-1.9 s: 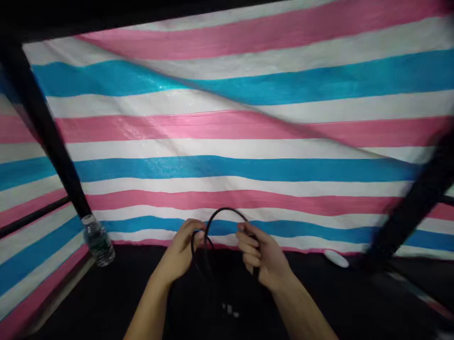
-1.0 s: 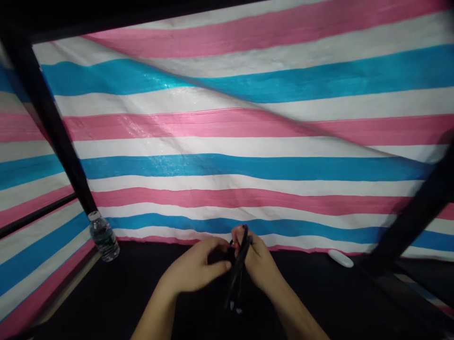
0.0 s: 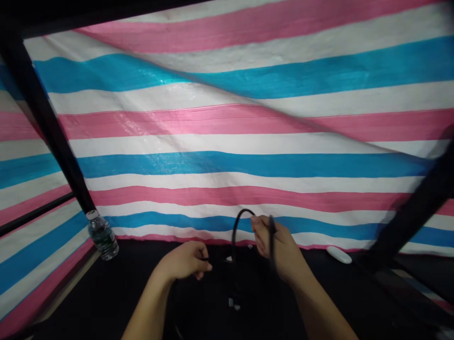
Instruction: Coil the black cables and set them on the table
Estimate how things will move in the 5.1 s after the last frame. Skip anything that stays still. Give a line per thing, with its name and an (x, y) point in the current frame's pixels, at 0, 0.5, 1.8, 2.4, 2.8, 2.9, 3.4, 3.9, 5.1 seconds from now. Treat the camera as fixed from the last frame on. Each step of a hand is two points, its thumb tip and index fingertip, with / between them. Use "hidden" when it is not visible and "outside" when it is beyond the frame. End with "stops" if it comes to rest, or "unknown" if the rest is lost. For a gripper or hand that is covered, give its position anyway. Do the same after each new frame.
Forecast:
black cable: (248, 241) (225, 261) (232, 248) (226, 261) (223, 253) (219, 253) (217, 237) (215, 242) (214, 245)
left hand: (212, 271)/(207, 264) (219, 239)/(216, 238) (206, 222)/(209, 230) (220, 237)/(225, 231) (215, 228)/(215, 234) (208, 222)/(208, 227) (206, 223)/(203, 221) (206, 229)/(199, 214) (211, 234)/(205, 234)
right hand: (250, 219)/(254, 232) (222, 246)/(218, 252) (247, 272)/(242, 267) (230, 234)/(227, 239) (231, 233)/(232, 223) (229, 240)/(230, 222) (234, 229)/(237, 241) (223, 236)/(221, 241) (227, 225)/(225, 225)

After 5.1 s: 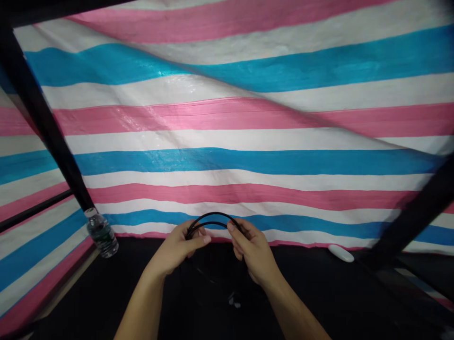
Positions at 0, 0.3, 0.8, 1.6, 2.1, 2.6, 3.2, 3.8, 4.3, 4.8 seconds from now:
black cable: (214, 244) (212, 242) (227, 232) (221, 249) (216, 242) (224, 241) (235, 236) (210, 242) outside outside
left hand: (211, 232)/(205, 233) (202, 221)/(195, 231) (211, 223)/(205, 229) (201, 250)/(205, 235) (201, 223)/(192, 234) (208, 222)/(207, 242) (192, 214)/(190, 230) (208, 228)/(202, 246) outside unknown
right hand: (228, 223)/(225, 223) (223, 231)/(221, 222) (253, 213)/(251, 220) (251, 218)/(249, 227) (234, 225)/(239, 209) (221, 244)/(214, 236) (281, 212)/(278, 229) (228, 250)/(228, 256) unknown

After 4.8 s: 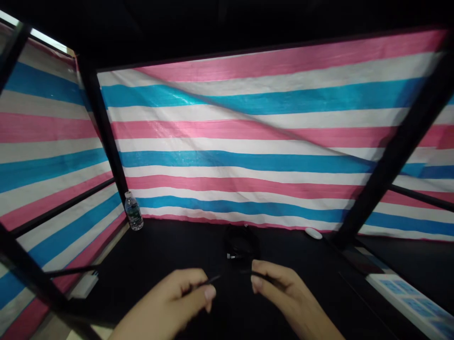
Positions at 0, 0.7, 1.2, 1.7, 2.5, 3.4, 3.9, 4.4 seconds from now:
black cable: (228, 279) (209, 262) (229, 239) (221, 265) (228, 266) (208, 265) (216, 266) (215, 271)
left hand: (217, 291)/(207, 312) (179, 251)/(183, 265) unknown
right hand: (246, 276)/(253, 294) (242, 273)/(231, 258) (255, 217)/(246, 225) (241, 225)/(236, 234) (254, 225)/(251, 237) (218, 243)/(216, 246) (239, 236)/(239, 249) (243, 262)/(242, 261)

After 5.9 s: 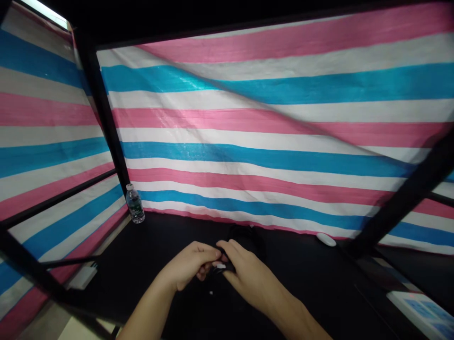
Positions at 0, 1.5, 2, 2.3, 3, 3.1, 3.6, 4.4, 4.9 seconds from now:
black cable: (216, 272) (225, 270) (223, 269) (217, 274) (188, 238) (189, 238) (191, 236) (190, 231) (189, 230)
left hand: (224, 253)/(219, 269) (199, 268)/(204, 270) (223, 279)/(219, 286) (209, 258)/(203, 274) (179, 234)/(177, 230) (178, 235)/(174, 227) (200, 254)/(199, 247) (195, 245)/(199, 245) (203, 252)/(200, 239)
right hand: (228, 268)/(217, 250) (245, 241)/(249, 257) (225, 259)/(228, 258) (219, 257)/(224, 272) (194, 222)/(199, 216) (197, 221)/(203, 214) (248, 249)/(246, 247) (253, 249)/(250, 248) (239, 257)/(238, 248)

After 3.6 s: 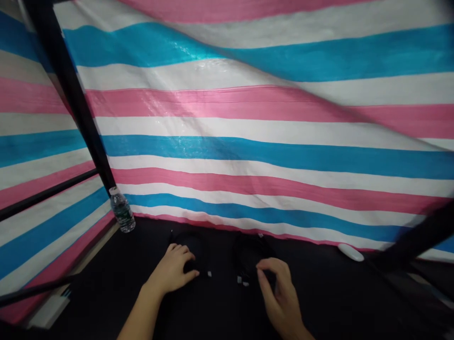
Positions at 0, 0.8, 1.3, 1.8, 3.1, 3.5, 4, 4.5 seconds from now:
black cable: (187, 255) (185, 246) stops
black cable: (254, 259) (254, 259) (254, 259) (254, 259) (312, 256) (280, 257) (237, 273) (223, 261)
left hand: (199, 275)/(197, 265) (193, 262)/(197, 260) (202, 270)/(199, 252) (208, 266)/(206, 246) (255, 308)/(254, 278) (227, 256)/(240, 257) (219, 245)/(227, 255) (195, 233)/(201, 239)
right hand: (261, 273)/(258, 270) (266, 272)/(262, 269) (248, 279)/(245, 265) (254, 278)/(250, 264) (342, 268)/(332, 282) (316, 261)/(311, 273) (260, 261)/(250, 261) (243, 294)/(236, 285)

